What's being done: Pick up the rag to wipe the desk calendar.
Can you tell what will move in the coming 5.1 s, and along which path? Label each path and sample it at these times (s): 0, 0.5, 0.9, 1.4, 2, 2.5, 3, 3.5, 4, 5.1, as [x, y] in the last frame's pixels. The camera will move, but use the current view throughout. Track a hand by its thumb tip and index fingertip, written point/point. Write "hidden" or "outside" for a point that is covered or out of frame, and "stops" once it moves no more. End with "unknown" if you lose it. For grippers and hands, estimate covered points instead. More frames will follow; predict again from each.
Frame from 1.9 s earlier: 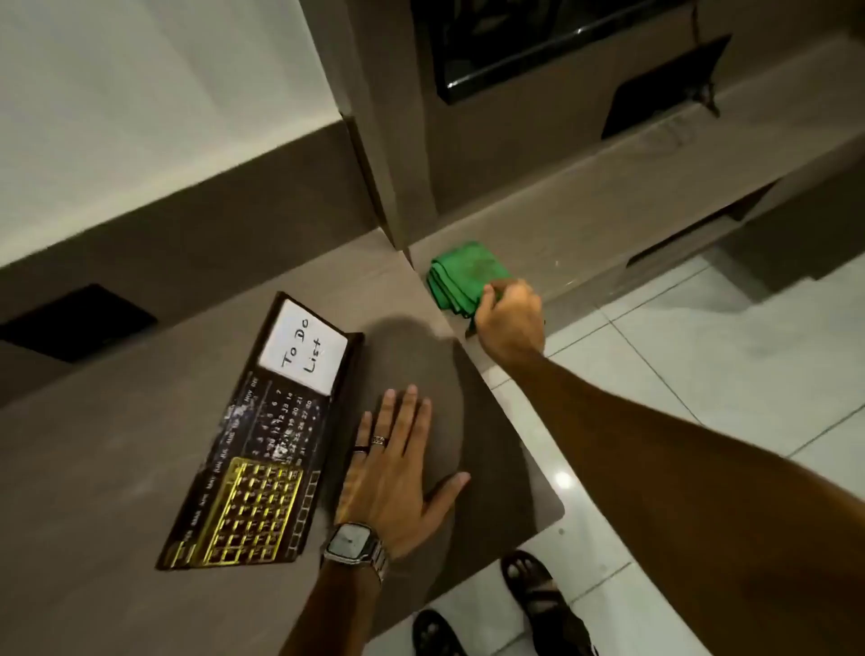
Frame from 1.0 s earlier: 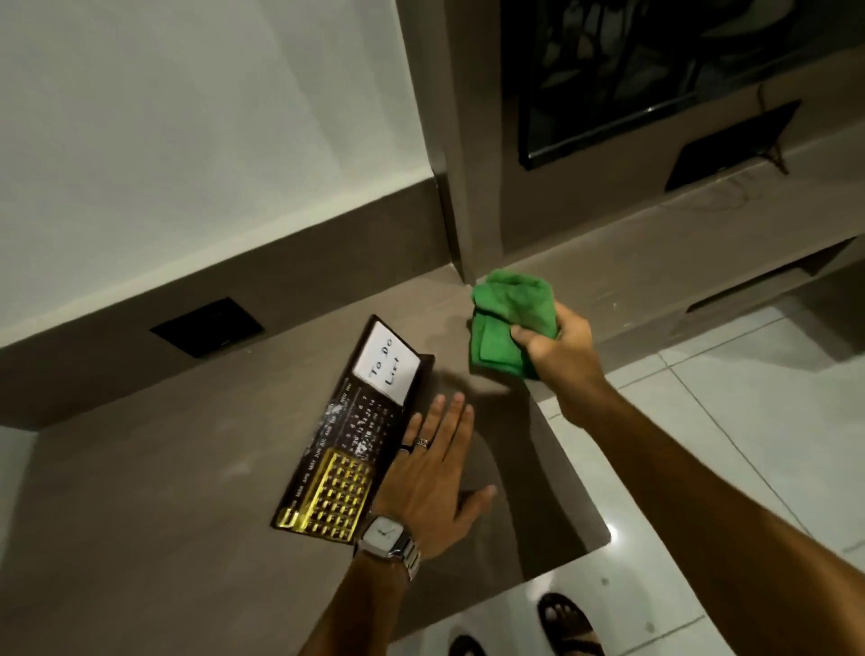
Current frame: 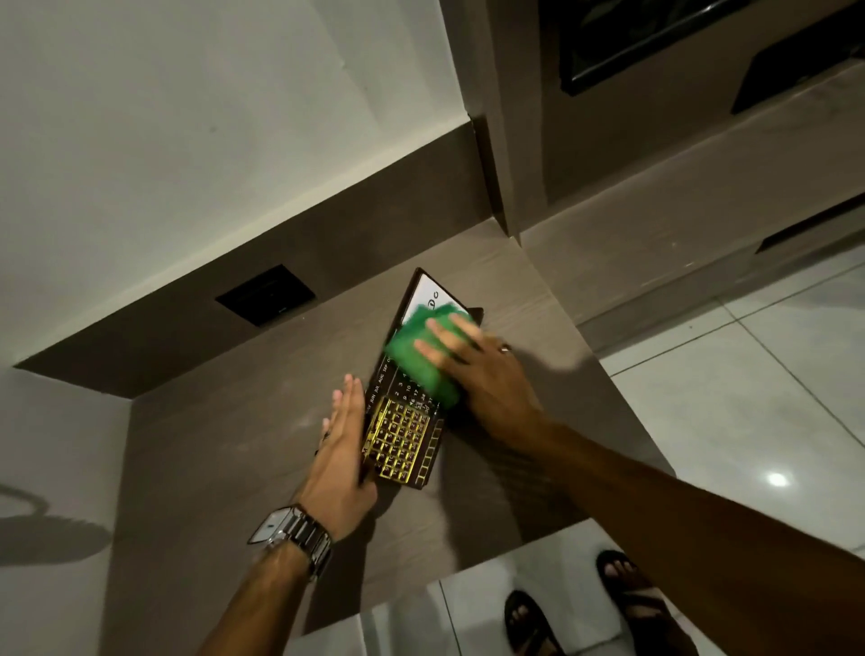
green rag: [427, 352] [448, 387] [457, 354] [452, 369] [472, 311] [419, 478] [412, 379] [432, 368] [423, 398] [432, 444]
right hand: [451, 375]/[424, 340] [460, 429]/[435, 398] [449, 394]/[443, 368] [462, 398]/[449, 385] [480, 317]/[475, 304] [425, 498]/[428, 482] [458, 406]/[419, 366] [454, 398]/[418, 360] [448, 414]/[409, 392] [460, 483]/[425, 462]

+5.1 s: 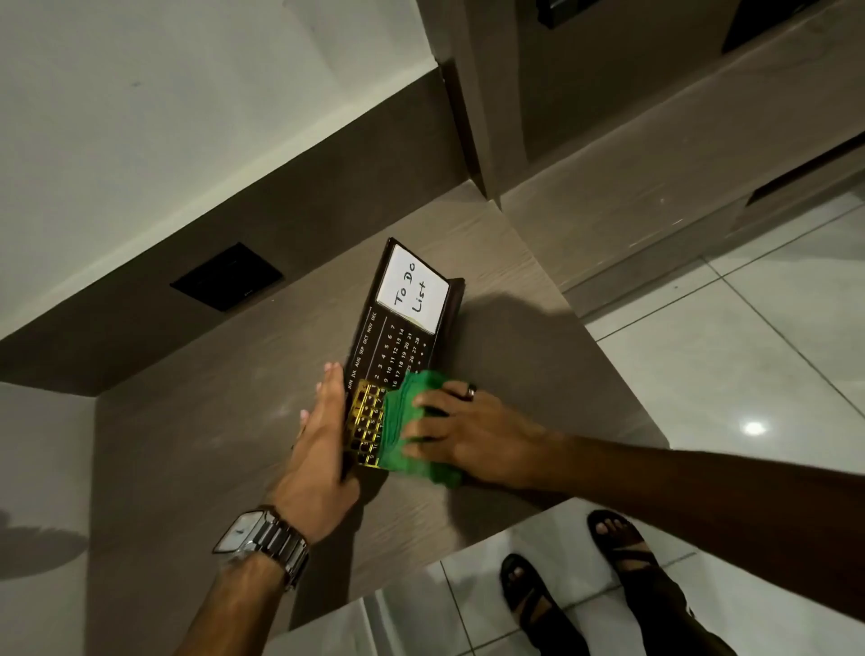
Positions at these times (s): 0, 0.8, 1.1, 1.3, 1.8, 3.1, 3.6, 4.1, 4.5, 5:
green rag: [416, 427] [431, 340] [400, 494] [441, 359] [452, 374] [449, 358] [496, 259] [444, 375] [448, 357] [447, 349]
right hand: [448, 465]/[409, 446] [442, 380]/[422, 356] [434, 488]/[395, 488] [465, 359]/[442, 338] [449, 357]/[461, 331] [455, 351]/[471, 322] [491, 247]/[516, 244] [458, 409]/[423, 384] [457, 358]/[446, 340] [458, 351]/[446, 333]

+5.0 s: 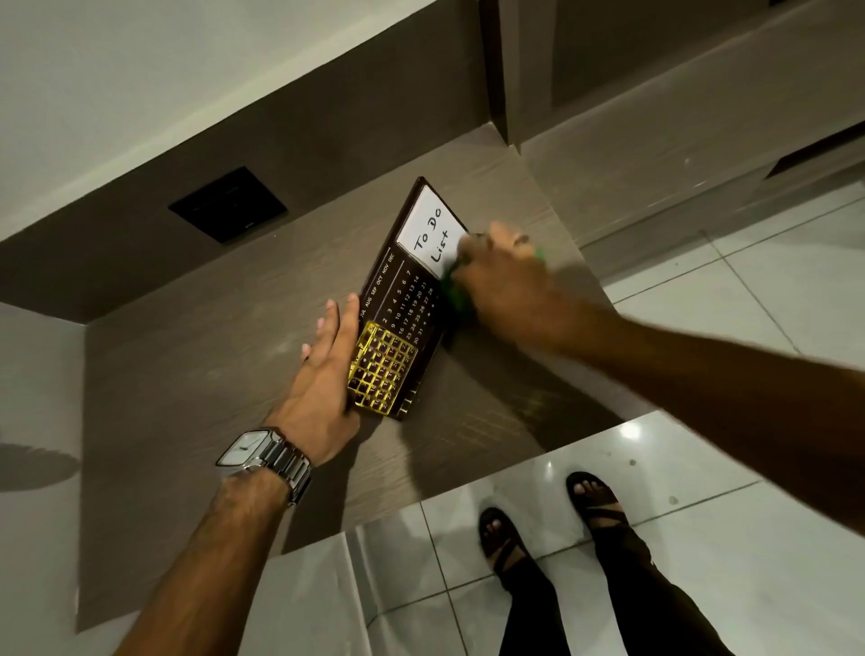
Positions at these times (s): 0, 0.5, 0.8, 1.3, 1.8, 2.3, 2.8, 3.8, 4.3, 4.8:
green rag: [457, 292] [454, 298] [433, 346] [402, 453] [459, 289] [455, 298] [448, 303] [392, 458] [430, 378] [443, 338]
right hand: [468, 295]/[457, 276] [460, 299]/[455, 277] [436, 346]/[432, 320] [419, 469]/[391, 433] [483, 320]/[448, 299] [472, 327]/[439, 305] [461, 330]/[442, 309] [429, 489]/[379, 455] [448, 430]/[419, 394] [452, 378]/[437, 342]

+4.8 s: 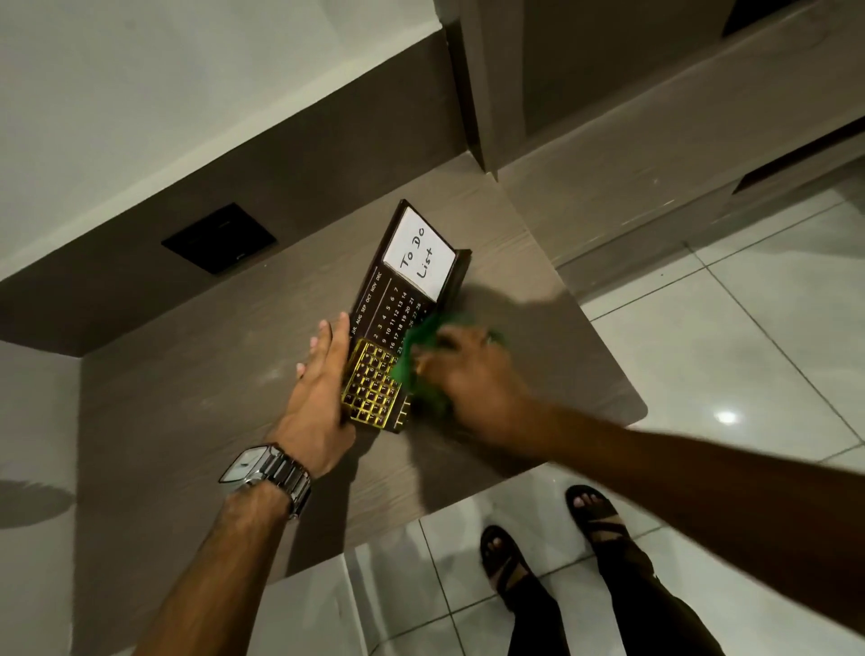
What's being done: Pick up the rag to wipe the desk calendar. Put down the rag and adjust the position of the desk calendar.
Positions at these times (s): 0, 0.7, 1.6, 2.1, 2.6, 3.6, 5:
green rag: [427, 360] [380, 342] [427, 320] [405, 441] [582, 201] [547, 203] [547, 203]
brown and gold desk calendar with to-do list: [399, 317] [399, 317] [399, 317] [399, 317] [399, 317] [399, 317] [308, 307]
left hand: [349, 420]/[338, 307] [347, 422]/[336, 314] [352, 418]/[339, 308] [350, 420]/[339, 307] [513, 298]/[478, 237] [532, 340]/[503, 291] [213, 329]/[210, 323]
right hand: [438, 398]/[422, 364] [411, 367]/[367, 337] [443, 364]/[421, 307] [440, 455]/[396, 428] [589, 205]/[592, 177] [449, 213]/[420, 181] [390, 221]/[388, 224]

